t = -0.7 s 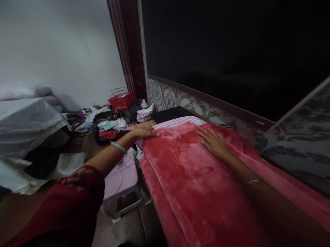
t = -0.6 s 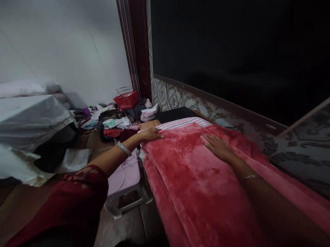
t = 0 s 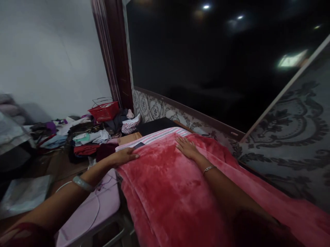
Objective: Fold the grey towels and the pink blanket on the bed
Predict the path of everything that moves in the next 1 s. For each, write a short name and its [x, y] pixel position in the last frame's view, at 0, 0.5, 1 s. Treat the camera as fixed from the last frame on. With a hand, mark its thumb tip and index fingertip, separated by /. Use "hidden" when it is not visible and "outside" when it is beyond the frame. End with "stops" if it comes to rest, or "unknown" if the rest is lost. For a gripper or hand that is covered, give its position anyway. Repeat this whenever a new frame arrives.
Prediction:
pink fleece blanket: [178, 192] [167, 182] [173, 189]
right hand: [175, 146]/[174, 139] [180, 134]/[180, 136] [176, 133]/[180, 135]

